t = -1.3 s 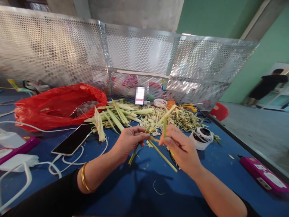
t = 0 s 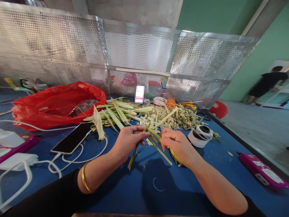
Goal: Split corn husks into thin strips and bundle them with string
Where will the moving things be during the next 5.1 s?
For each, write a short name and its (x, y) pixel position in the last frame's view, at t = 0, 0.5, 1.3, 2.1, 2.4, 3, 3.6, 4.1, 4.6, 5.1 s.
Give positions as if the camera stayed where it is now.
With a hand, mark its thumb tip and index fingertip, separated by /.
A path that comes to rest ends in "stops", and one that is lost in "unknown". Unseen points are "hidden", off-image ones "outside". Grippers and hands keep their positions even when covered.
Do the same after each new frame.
bunch of thin green corn husk strips: (148, 131) (149, 133) (151, 137) (147, 136) (149, 137) (143, 130) (143, 132) (141, 131) (140, 127) (139, 126)
left hand: (151, 133)/(147, 132) (152, 135)/(149, 132) (153, 144)/(152, 142) (149, 136)/(150, 138) (154, 137)/(152, 143) (147, 127)/(145, 130) (146, 128)/(145, 129) (144, 128)/(143, 129) (146, 127)/(146, 127) (146, 127)/(145, 126)
right hand: (162, 140)/(167, 152) (154, 134)/(156, 140) (149, 110)/(152, 118) (169, 115)/(169, 125) (155, 125)/(154, 130) (162, 128)/(161, 130) (142, 145)/(147, 153) (139, 151)/(142, 160) (149, 138)/(152, 145) (151, 136)/(153, 147)

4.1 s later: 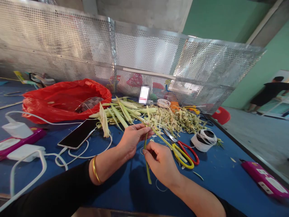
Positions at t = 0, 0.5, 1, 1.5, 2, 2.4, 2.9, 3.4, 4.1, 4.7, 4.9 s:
bunch of thin green corn husk strips: (148, 131) (147, 126) (146, 126) (157, 136) (157, 136) (160, 142) (162, 143) (154, 132) (153, 131) (149, 132) (149, 132)
left hand: (150, 128)/(149, 129) (153, 127)/(152, 127) (152, 127)/(151, 126) (161, 136)/(159, 140) (157, 133)/(158, 141) (163, 146)/(163, 150) (164, 142)/(166, 150) (154, 127)/(156, 132) (154, 129)/(156, 133) (152, 130)/(150, 129) (154, 131)/(151, 132)
right hand: (145, 150)/(148, 158) (155, 138)/(157, 145) (158, 135)/(159, 147) (163, 127)/(162, 132) (166, 124)/(167, 136) (156, 134)/(159, 140) (160, 130)/(161, 136) (164, 125)/(163, 133) (170, 123)/(168, 127) (148, 146)/(152, 154) (147, 149)/(153, 157)

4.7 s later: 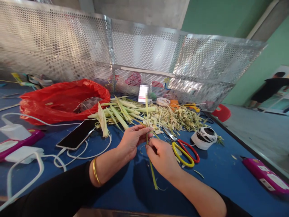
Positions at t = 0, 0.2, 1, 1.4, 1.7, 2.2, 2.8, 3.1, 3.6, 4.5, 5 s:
bunch of thin green corn husk strips: (148, 131) (148, 131) (146, 128) (150, 131) (154, 136) (152, 134) (156, 146) (147, 137) (144, 132) (149, 132) (152, 133)
left hand: (151, 129)/(150, 128) (153, 130)/(150, 131) (150, 128)/(149, 129) (151, 129)/(152, 131) (157, 135)/(156, 139) (156, 133)/(155, 137) (163, 148)/(158, 157) (154, 132)/(151, 140) (149, 128)/(149, 131) (154, 126)/(154, 133) (155, 129)/(157, 135)
right hand: (148, 146)/(152, 153) (146, 148)/(152, 156) (154, 139)/(156, 145) (158, 129)/(159, 138) (160, 126)/(161, 133) (165, 122)/(163, 129) (154, 135)/(156, 139) (149, 149)/(147, 150) (149, 146)/(148, 149) (156, 138)/(153, 138) (157, 131)/(157, 132)

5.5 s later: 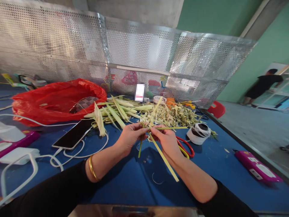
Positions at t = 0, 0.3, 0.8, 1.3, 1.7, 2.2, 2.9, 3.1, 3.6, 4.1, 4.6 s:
bunch of thin green corn husk strips: (149, 129) (142, 127) (150, 132) (148, 129) (143, 127) (144, 129) (140, 124) (140, 124) (144, 126) (145, 128) (149, 133)
left hand: (151, 129)/(151, 127) (144, 125)/(142, 123) (154, 134)/(151, 134) (152, 132)/(148, 132) (147, 127)/(143, 127) (144, 130)/(144, 130) (144, 124)/(141, 125) (144, 123)/(141, 124) (147, 126)/(146, 126) (146, 128)/(144, 127) (150, 134)/(151, 133)
right hand: (151, 127)/(153, 130) (147, 135)/(144, 131) (155, 126)/(154, 129) (154, 126)/(155, 126) (156, 129)/(153, 130) (154, 131)/(151, 132) (161, 123)/(159, 123) (155, 129)/(155, 130) (164, 120)/(159, 121) (154, 132)/(160, 144) (152, 130)/(156, 136)

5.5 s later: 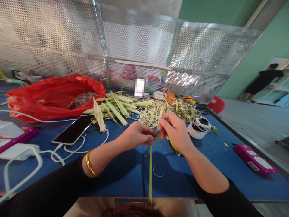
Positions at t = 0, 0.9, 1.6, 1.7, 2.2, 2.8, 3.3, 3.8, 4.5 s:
bunch of thin green corn husk strips: (154, 136) (157, 140) (152, 133) (153, 134) (146, 124) (143, 121) (147, 124) (144, 124) (143, 121)
left hand: (154, 140)/(158, 141) (163, 143)/(160, 149) (157, 132)/(155, 137) (158, 134)/(155, 138) (149, 120)/(147, 125) (147, 117)/(145, 121) (152, 122)/(149, 126) (149, 121)/(147, 120) (148, 119)/(145, 121)
right hand: (160, 120)/(161, 125) (161, 118)/(161, 122) (158, 117)/(159, 124) (159, 117)/(158, 123) (158, 117)/(157, 121) (139, 138)/(139, 146) (145, 131)/(145, 140) (147, 128)/(147, 134) (157, 125)/(154, 128)

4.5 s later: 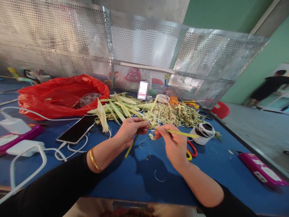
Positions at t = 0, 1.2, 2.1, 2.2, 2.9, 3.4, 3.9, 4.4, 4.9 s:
bunch of thin green corn husk strips: (146, 124) (155, 136) (155, 141) (156, 141) (155, 132) (147, 122) (150, 124) (150, 127) (149, 125)
left hand: (151, 122)/(148, 124) (158, 135)/(154, 143) (162, 153)/(156, 158) (163, 151)/(159, 156) (159, 132)/(159, 138) (149, 121)/(151, 121) (154, 125)/(154, 121) (153, 126)/(151, 123) (150, 121)/(152, 123)
right hand: (160, 128)/(156, 131) (160, 123)/(163, 134) (153, 131)/(157, 137) (154, 130)/(157, 135) (158, 126)/(161, 132) (159, 124)/(159, 129) (149, 132)/(147, 139) (149, 136)/(150, 146) (158, 128)/(157, 127)

